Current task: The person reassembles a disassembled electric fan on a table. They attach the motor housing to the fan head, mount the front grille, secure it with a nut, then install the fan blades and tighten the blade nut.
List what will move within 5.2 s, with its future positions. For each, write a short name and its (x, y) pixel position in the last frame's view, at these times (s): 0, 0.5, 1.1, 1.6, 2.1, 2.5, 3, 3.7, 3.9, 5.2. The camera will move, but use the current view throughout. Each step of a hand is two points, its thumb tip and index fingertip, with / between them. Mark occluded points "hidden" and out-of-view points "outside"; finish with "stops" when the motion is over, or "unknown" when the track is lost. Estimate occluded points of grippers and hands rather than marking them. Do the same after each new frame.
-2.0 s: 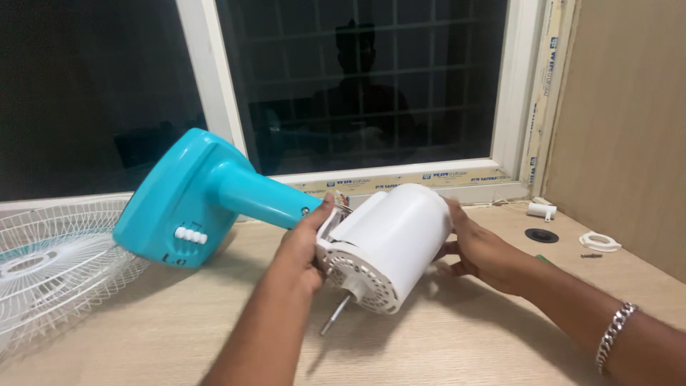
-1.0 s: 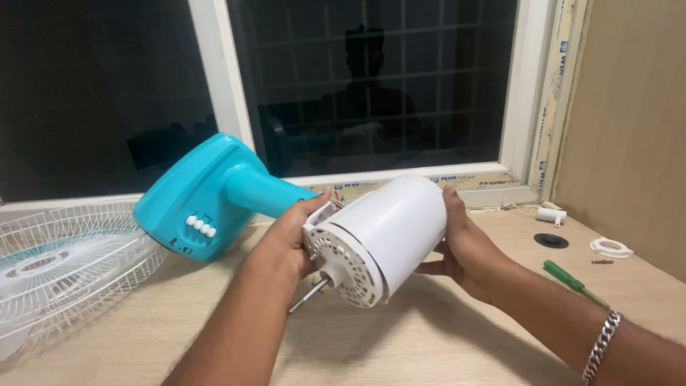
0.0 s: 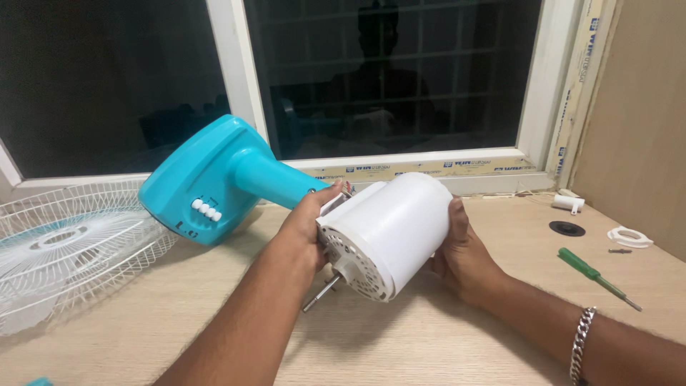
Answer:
teal table fan body with white motor housing: (292, 187) (291, 187) (284, 176) (288, 174) (288, 175) (288, 176) (300, 174) (297, 205) (305, 216) (283, 228)
left hand: (339, 181)/(355, 199) (331, 186)/(346, 207) (316, 161)/(339, 193) (317, 169)/(333, 194) (320, 179)/(335, 201) (327, 178)/(349, 199) (333, 176)/(344, 199) (356, 202)/(366, 212) (368, 234)/(354, 246) (403, 243)/(385, 193)
right hand: (462, 201)/(417, 203) (437, 193)/(415, 180) (421, 186)/(407, 154) (419, 207)/(417, 172) (423, 220)/(412, 180) (423, 219)/(412, 186) (430, 208)/(418, 169) (447, 184)/(430, 187) (459, 223)/(429, 194) (491, 213)/(469, 180)

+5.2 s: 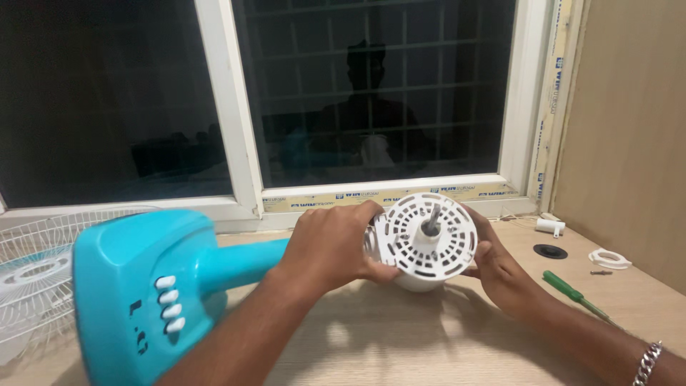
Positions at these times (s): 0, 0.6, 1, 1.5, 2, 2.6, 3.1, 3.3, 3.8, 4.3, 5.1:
teal table fan body with white motor housing: (268, 261) (262, 265) (257, 266) (261, 263) (262, 263) (267, 261) (311, 260) (312, 259) (323, 261) (277, 263) (264, 264)
left hand: (394, 277)/(375, 223) (398, 272)/(382, 238) (395, 273)/(378, 223) (398, 268)/(376, 211) (407, 265)/(389, 209) (409, 261)/(387, 212) (387, 224)/(401, 203) (387, 221)/(399, 205) (394, 218)/(407, 206) (456, 254)/(426, 198) (464, 247)/(430, 207)
right hand: (484, 245)/(461, 209) (419, 278)/(444, 207) (419, 279)/(441, 207) (421, 276)/(451, 207) (427, 270)/(459, 209) (429, 268)/(455, 210) (438, 261)/(457, 212) (439, 266)/(458, 219) (447, 262)/(459, 217) (430, 258)/(470, 198) (431, 281)/(471, 202)

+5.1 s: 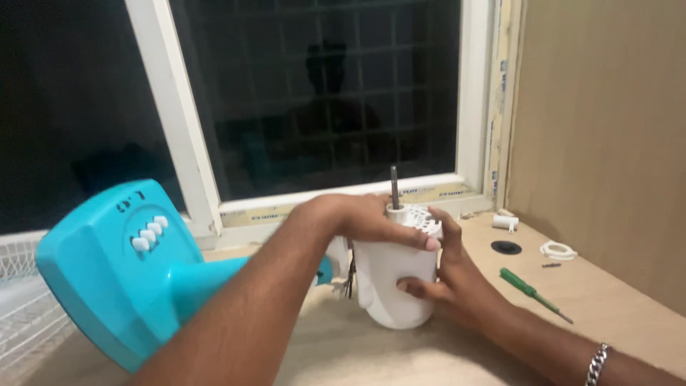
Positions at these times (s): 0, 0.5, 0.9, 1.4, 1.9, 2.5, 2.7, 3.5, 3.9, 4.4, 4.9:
teal table fan body with white motor housing: (234, 274) (245, 277) (248, 275) (230, 271) (215, 274) (206, 276) (212, 275) (217, 278) stops
left hand: (427, 245)/(396, 210) (430, 250)/(397, 216) (429, 235)/(390, 207) (376, 246)/(354, 206) (361, 259)/(336, 208) (357, 260)/(338, 206) (357, 261)/(340, 210) (358, 261)/(338, 216) (361, 286)/(340, 221) (365, 285)/(343, 225) (360, 286)/(336, 223)
right hand: (399, 280)/(432, 204) (407, 282)/(434, 210) (405, 278)/(431, 219) (392, 280)/(434, 216) (375, 273)/(410, 215) (377, 275)/(415, 219) (375, 276)/(410, 215) (388, 264)/(424, 214) (390, 286)/(417, 189) (390, 290)/(399, 213) (404, 246)/(409, 206)

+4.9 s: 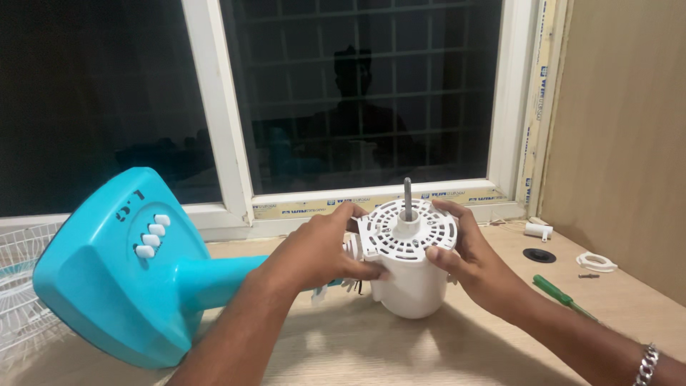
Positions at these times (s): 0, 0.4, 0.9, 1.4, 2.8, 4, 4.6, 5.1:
teal table fan body with white motor housing: (244, 274) (263, 267) (280, 256) (287, 252) (263, 258) stops
white wire grille with ring hub: (16, 292) (16, 292) (16, 292) (16, 292) (16, 292) (16, 292) outside (9, 76)
left hand: (385, 287)/(363, 222) (379, 289)/(372, 231) (372, 263)/(374, 233) (358, 268)/(375, 240) (332, 270)/(320, 247) outside outside outside
right hand: (432, 248)/(438, 208) (433, 309)/(442, 223) (420, 309)/(428, 228) (430, 308)/(425, 241) (459, 244)/(456, 241) (120, 230)/(146, 239) (102, 224)/(129, 234) (178, 128)/(200, 163)

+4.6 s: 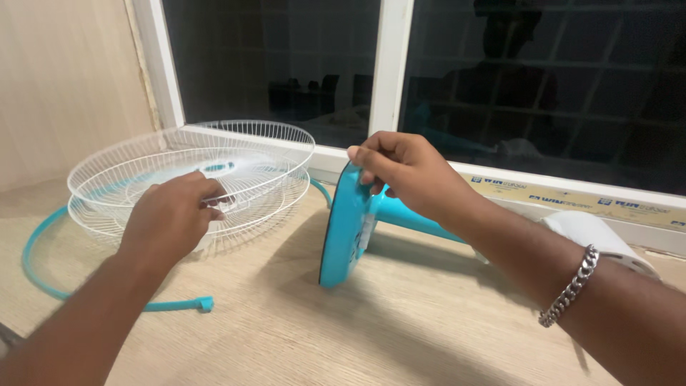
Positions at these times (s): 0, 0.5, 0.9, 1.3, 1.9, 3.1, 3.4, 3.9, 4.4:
teal table fan body with white motor housing: (427, 222) (427, 222) (427, 222) (427, 222) (458, 224) (429, 215) (430, 213) (432, 217) (446, 216)
white wire grille with ring hub: (195, 178) (272, 13) outside (556, 26) (664, 114) (632, 213) (626, 223) (627, 235) (629, 238)
left hand: (219, 212)/(221, 198) (218, 153)/(222, 152) (318, 123)/(328, 128) (538, 306)/(551, 290) (571, 319)/(581, 246) (556, 264)/(566, 214) (557, 264)/(566, 216) (558, 264)/(567, 224) (540, 218)/(537, 194)
right hand: (349, 155)/(355, 167) (432, 77)/(412, 115) (554, 88)/(537, 67) outside/(681, 138) outside outside outside outside (666, 215)/(654, 200)

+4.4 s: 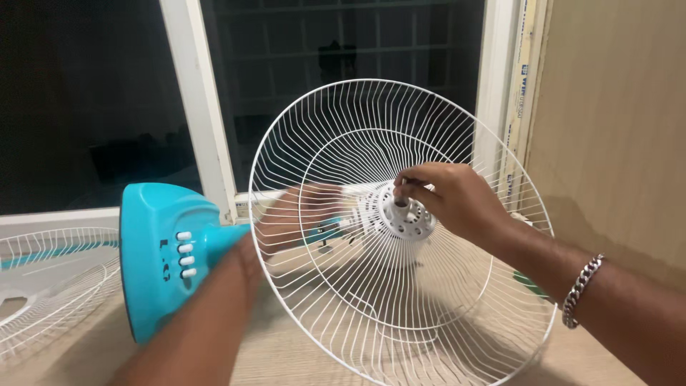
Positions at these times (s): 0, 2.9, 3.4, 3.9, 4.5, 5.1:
teal table fan body with white motor housing: (263, 238) (273, 236) (272, 237) (275, 231) (290, 233) (293, 231)

